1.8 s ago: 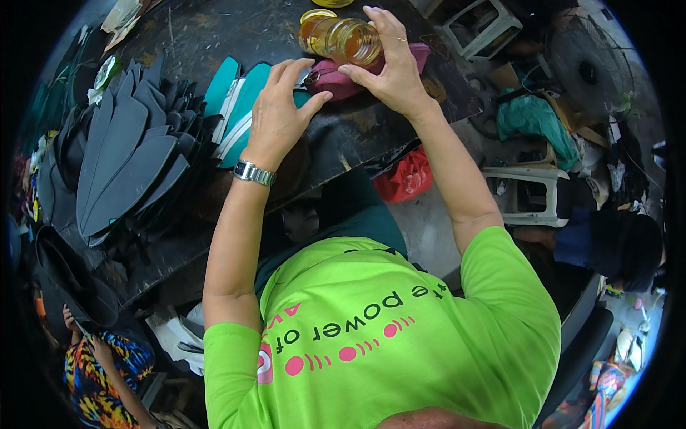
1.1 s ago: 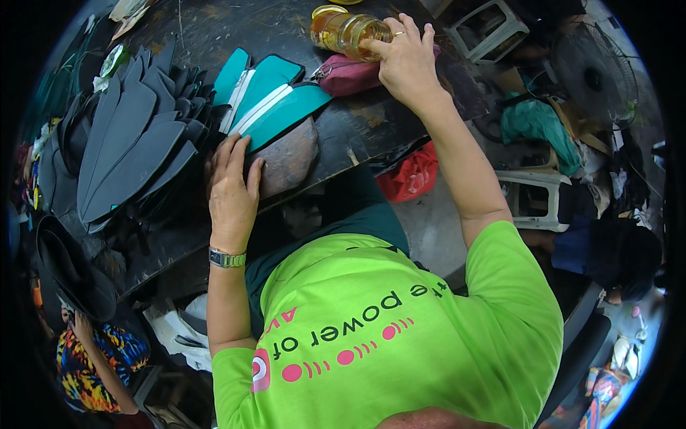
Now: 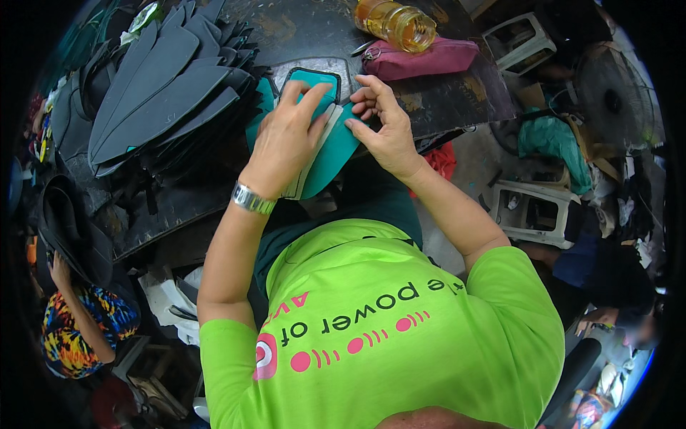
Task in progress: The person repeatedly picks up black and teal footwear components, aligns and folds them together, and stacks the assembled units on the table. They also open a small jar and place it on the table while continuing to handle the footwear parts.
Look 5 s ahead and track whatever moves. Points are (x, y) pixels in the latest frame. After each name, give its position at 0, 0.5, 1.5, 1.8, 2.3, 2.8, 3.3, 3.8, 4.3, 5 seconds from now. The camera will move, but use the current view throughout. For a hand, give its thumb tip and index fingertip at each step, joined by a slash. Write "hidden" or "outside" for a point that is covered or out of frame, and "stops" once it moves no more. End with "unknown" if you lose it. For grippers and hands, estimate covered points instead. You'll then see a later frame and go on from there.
teal and black shoe upper with white seams: (316, 137) (321, 138) (315, 135) (316, 146) (319, 151) (321, 151) (322, 150) (332, 3) outside outside
teal and black shoe upper with white seams: (152, 94) (152, 94) (152, 94) (152, 94) (152, 94) (152, 94) (152, 94) (152, 94) (152, 94) (157, 73)
left hand: (324, 118)/(325, 99) (328, 110)/(320, 105) (310, 185)/(303, 165) (295, 141)/(286, 119) (299, 132)/(291, 128) (318, 211)/(316, 215) (303, 207)/(308, 191) (293, 24)/(311, 23) (225, 72)/(203, 20) (174, 111)/(163, 84)
right hand: (349, 125)/(357, 80) (350, 124)/(346, 99) (368, 110)/(348, 99) (334, 114)/(317, 92) (325, 120)/(301, 106) (327, 141)/(305, 128) (366, 121)/(353, 98) (457, 51)/(464, 29) (446, 74)/(433, 56) (427, 60)/(418, 36)

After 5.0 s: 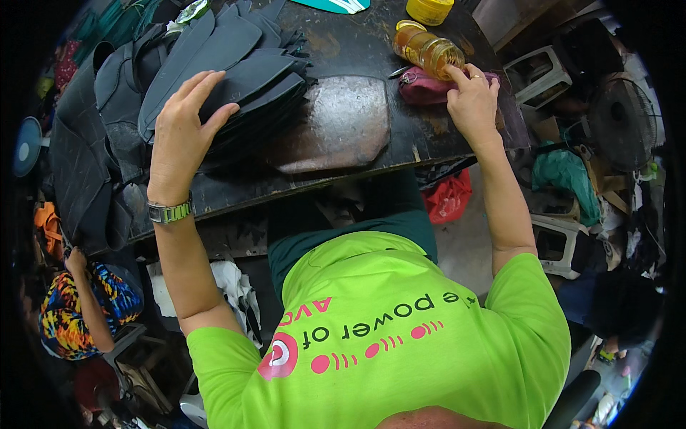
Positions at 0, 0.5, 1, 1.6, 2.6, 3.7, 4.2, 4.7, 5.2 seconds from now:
teal and black shoe upper with white seams: (214, 62) (152, 93) (359, 169) (361, 174) (353, 176) (356, 148) (361, 156) (366, 157) (355, 169)
left hand: (228, 100)/(221, 73) (77, 108)/(67, 94) (326, 127)/(325, 117) (360, 139)/(356, 126) (333, 167)/(326, 142) (359, 213)/(362, 172) (353, 166)/(356, 154) (358, 170)/(361, 149) (372, 141)/(370, 129)
right hand: (455, 88)/(449, 66) (476, 89)/(470, 71) (383, 145)/(385, 109) (382, 146)/(378, 121) (371, 154)/(354, 143) (467, 96)/(457, 75) (463, 92)/(455, 78) (411, 168)/(405, 120) (402, 134)/(392, 90)

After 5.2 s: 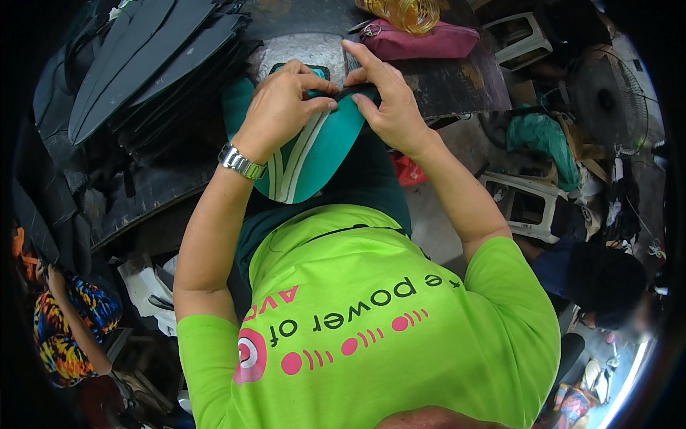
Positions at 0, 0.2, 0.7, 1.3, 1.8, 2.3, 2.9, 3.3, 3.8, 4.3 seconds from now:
teal and black shoe upper with white seams: (305, 137) (303, 138) (302, 147) (296, 135) (304, 104) outside outside stops
teal and black shoe upper with white seams: (141, 59) (141, 59) (141, 59) (141, 59) (141, 59) (141, 59) (156, 32) (170, 109) (299, 139) (295, 147)
left hand: (328, 103)/(326, 90) (320, 105)/(319, 95) (311, 125)/(310, 114) (286, 152)/(281, 130) (276, 161)/(265, 143) (230, 180)/(225, 172) (127, 79)/(126, 54) (64, 183)/(47, 157) (257, 134)/(255, 119) (283, 121)/(284, 96)
right hand: (363, 93)/(349, 43) (352, 121)/(350, 69) (343, 127)/(325, 105) (352, 133)/(323, 125) (403, 74)/(397, 32) outside (438, 58)/(426, 33) (422, 45)/(414, 25) (387, 82)/(379, 65) (321, 119)/(305, 76)

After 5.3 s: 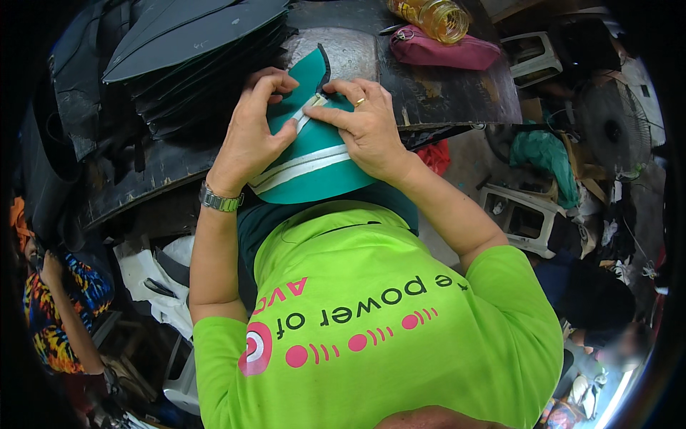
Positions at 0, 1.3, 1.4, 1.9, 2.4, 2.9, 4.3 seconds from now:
teal and black shoe upper with white seams: (313, 142) (322, 115) (320, 114) (319, 99) (323, 106) (319, 112) (390, 37)
left hand: (291, 117)/(293, 85) (310, 184)/(337, 148) (310, 182)/(334, 145) (335, 133)/(341, 109) (345, 107)/(348, 99) (337, 119)/(332, 108) (328, 173)/(334, 144)
right hand: (338, 120)/(315, 108) (387, 93)/(374, 65) (409, 83)/(397, 56) (452, 47)/(442, 29) (438, 91)/(427, 67) (360, 140)/(352, 108) (485, 33)/outside

